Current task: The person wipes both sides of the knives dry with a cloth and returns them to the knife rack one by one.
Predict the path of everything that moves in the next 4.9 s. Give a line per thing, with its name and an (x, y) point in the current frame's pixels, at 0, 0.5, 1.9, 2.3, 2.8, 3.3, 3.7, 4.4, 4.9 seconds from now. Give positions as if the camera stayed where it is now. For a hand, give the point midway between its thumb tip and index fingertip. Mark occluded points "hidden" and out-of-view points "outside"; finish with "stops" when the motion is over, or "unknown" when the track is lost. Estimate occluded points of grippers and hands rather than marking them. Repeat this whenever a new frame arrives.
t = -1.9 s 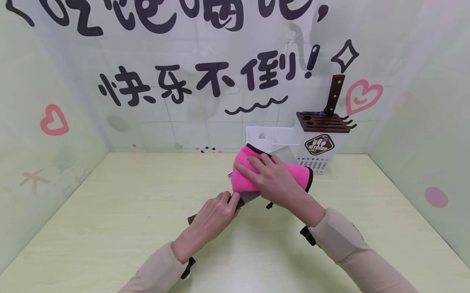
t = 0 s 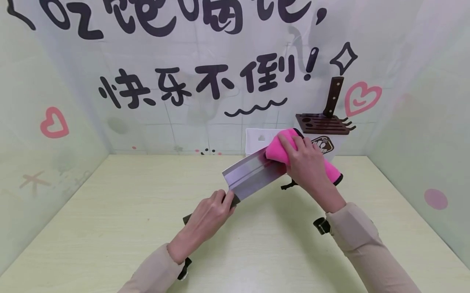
pink cloth with black trim: (298, 155) (299, 156) (272, 173) (269, 176) (273, 177) (281, 173) (288, 169) (300, 164) (303, 163)
right hand: (277, 147) (279, 147) (246, 176) (242, 179) (245, 180) (254, 179) (263, 173) (277, 167) (282, 164)

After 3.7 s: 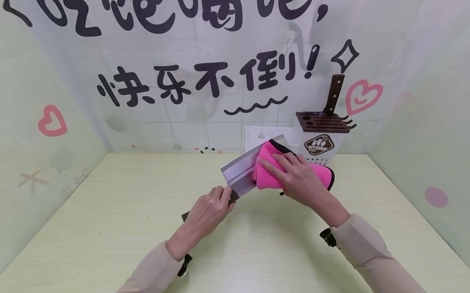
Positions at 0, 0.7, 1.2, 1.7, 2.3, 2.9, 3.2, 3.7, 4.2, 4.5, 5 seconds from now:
steel cleaver with wooden handle: (242, 173) (241, 174) (241, 174) (242, 174) (245, 176) (245, 178) (246, 177) (247, 180) stops
pink cloth with black trim: (288, 168) (300, 163) (303, 162) (302, 161) (292, 163) (278, 170) (272, 172) (267, 174) (265, 175) (265, 174) (273, 168)
right hand: (262, 172) (277, 166) (282, 163) (280, 160) (266, 164) (250, 174) (245, 176) (241, 178) (237, 177) (236, 177) (246, 174)

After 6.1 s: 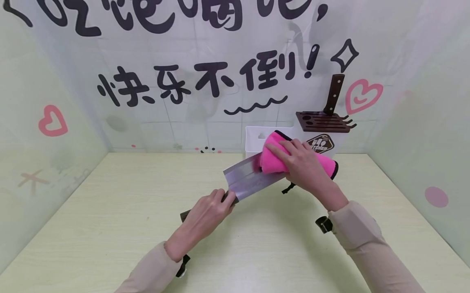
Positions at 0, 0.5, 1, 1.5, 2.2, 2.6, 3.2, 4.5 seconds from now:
pink cloth with black trim: (294, 156) (301, 156) (301, 157) (295, 159) (296, 161) (303, 161) (299, 162) (270, 172)
right hand: (268, 158) (276, 152) (278, 151) (270, 156) (272, 157) (280, 155) (272, 157) (241, 176)

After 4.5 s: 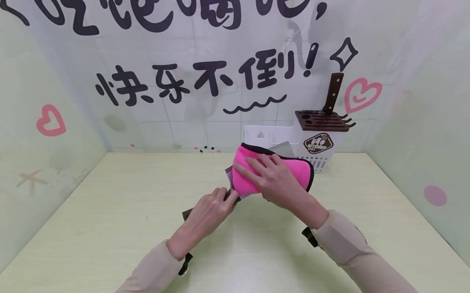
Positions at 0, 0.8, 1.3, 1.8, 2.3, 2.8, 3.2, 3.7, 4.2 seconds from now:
pink cloth with black trim: (269, 171) (270, 174) (279, 169) (288, 162) (295, 159) (300, 159) (295, 159) (292, 160) (298, 155)
right hand: (240, 175) (241, 178) (251, 172) (262, 164) (270, 160) (275, 157) (267, 159) (265, 158) (268, 152)

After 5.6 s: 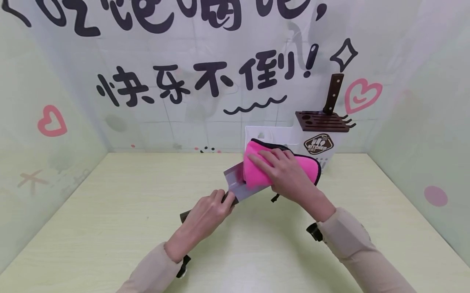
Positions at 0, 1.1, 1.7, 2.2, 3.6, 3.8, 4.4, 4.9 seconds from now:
steel cleaver with wooden handle: (245, 180) (241, 172) (246, 174) (253, 175) (252, 163) (253, 162) stops
pink cloth with black trim: (278, 165) (299, 159) (295, 153) (281, 160) (255, 177) (256, 177) (263, 179) (267, 177)
left hand: (224, 202) (223, 198) (231, 196) (237, 191) (236, 187) (235, 187) (235, 184) (233, 182)
right hand: (253, 168) (281, 153) (281, 148) (266, 155) (238, 173) (239, 171) (248, 173) (252, 174)

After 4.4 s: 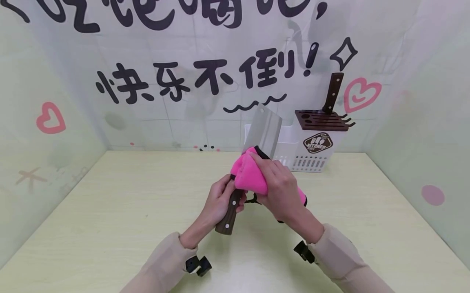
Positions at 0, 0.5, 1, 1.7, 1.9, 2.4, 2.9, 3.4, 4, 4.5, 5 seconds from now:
steel cleaver with wooden handle: (253, 159) (252, 157) (251, 155) (246, 152) (246, 152) (241, 150) (243, 150) (247, 153) (246, 149) (248, 147) (250, 147)
pink cloth with black trim: (262, 177) (266, 175) (264, 178) (257, 189) (257, 193) (255, 207) (258, 212) (260, 204) (261, 185) (260, 175) (260, 174)
left hand: (234, 182) (233, 180) (233, 177) (226, 170) (226, 169) (224, 167) (226, 168) (226, 170) (226, 165) (227, 170) (230, 171)
right hand: (247, 171) (251, 171) (246, 179) (230, 188) (228, 193) (222, 205) (224, 215) (228, 205) (230, 187) (236, 172) (238, 169)

